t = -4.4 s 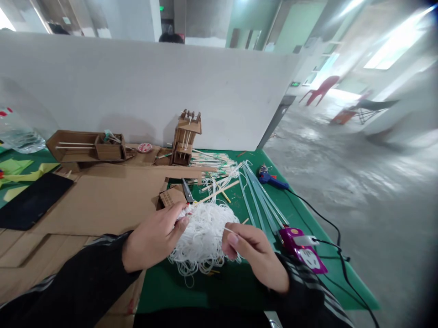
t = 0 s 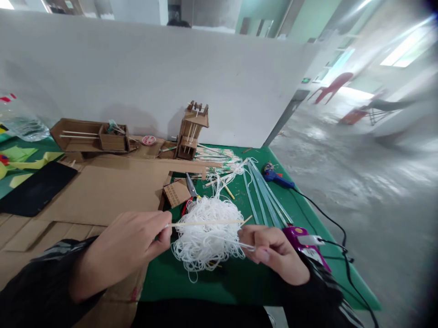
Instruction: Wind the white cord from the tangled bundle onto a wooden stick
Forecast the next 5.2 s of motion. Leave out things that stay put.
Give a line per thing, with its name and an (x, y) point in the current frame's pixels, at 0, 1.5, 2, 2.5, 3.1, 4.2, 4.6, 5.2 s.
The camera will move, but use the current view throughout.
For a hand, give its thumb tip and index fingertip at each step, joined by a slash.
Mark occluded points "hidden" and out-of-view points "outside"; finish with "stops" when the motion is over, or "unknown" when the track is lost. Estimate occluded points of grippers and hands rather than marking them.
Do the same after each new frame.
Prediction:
wooden stick wound with white cord: (185, 224) (140, 176) (202, 235) (206, 232) (200, 221) (196, 221) stops
left hand: (163, 226)/(155, 239) (127, 194)/(115, 210) (185, 235)/(188, 230) (197, 248)/(197, 248) (199, 237)/(194, 253) (189, 219)/(191, 232) (190, 219)/(192, 224) (192, 219)/(192, 228)
right hand: (257, 248)/(271, 263) (289, 234)/(280, 224) (226, 233)/(211, 229) (226, 230)/(218, 228) (222, 225)/(213, 217) (213, 227)/(213, 227) (209, 227)/(206, 226) (213, 225)/(209, 229)

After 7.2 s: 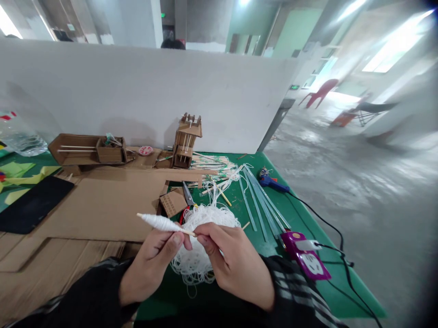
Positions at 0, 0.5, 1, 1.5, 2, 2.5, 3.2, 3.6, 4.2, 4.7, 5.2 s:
wooden stick wound with white cord: (182, 231) (181, 229) (178, 229) (178, 225) (187, 220) (191, 224) (185, 231) (181, 232) (178, 233) stops
left hand: (179, 233)/(184, 252) (181, 231)/(184, 231) (184, 232)/(181, 230) (178, 225)/(179, 225) (177, 226)/(181, 230) (171, 233)/(166, 246) (172, 232)/(167, 241) (175, 233)/(166, 243) (177, 234)/(176, 243) stops
right hand: (201, 240)/(194, 242) (201, 242)/(196, 242) (197, 241)/(190, 243) (191, 239)/(184, 238) (197, 231)/(194, 236) (197, 231)/(205, 237) (190, 239)/(195, 237) (187, 244)/(190, 244) (188, 241)/(189, 244) (189, 241)/(190, 244) (191, 241)/(186, 242)

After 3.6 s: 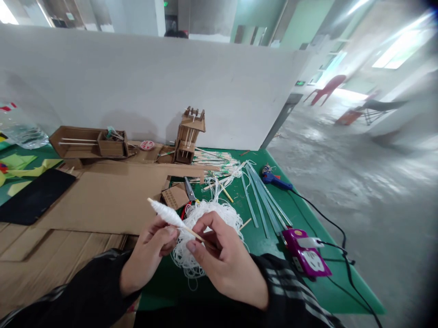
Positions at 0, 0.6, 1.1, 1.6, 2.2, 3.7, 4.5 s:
left hand: (178, 227)/(170, 237) (180, 228)/(179, 238) stops

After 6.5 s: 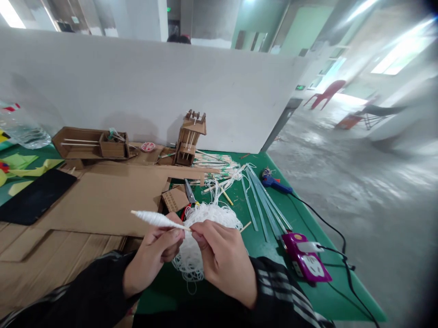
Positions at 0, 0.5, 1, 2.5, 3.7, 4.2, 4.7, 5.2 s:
right hand: (197, 238)/(188, 238) (194, 236)/(189, 234) (194, 236)/(190, 233) (194, 237)/(193, 233) (196, 240)/(196, 233) (201, 241)/(200, 235) (200, 241)/(200, 237) (203, 242)/(202, 240)

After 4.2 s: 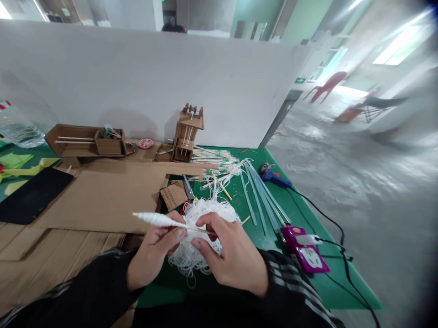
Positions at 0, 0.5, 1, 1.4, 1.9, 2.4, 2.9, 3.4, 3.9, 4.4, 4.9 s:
wooden stick wound with white cord: (179, 225) (181, 225) (181, 226) (183, 227) (185, 226) (188, 223) stops
right hand: (198, 235)/(198, 230) (198, 236)/(197, 232) (200, 237)/(199, 235) (203, 234)/(202, 236) (205, 235)/(197, 236) (205, 231)/(199, 230) (203, 230)/(203, 228) (207, 229)/(203, 234) (208, 231)/(203, 234) (204, 233)/(201, 231) (203, 233)/(203, 231)

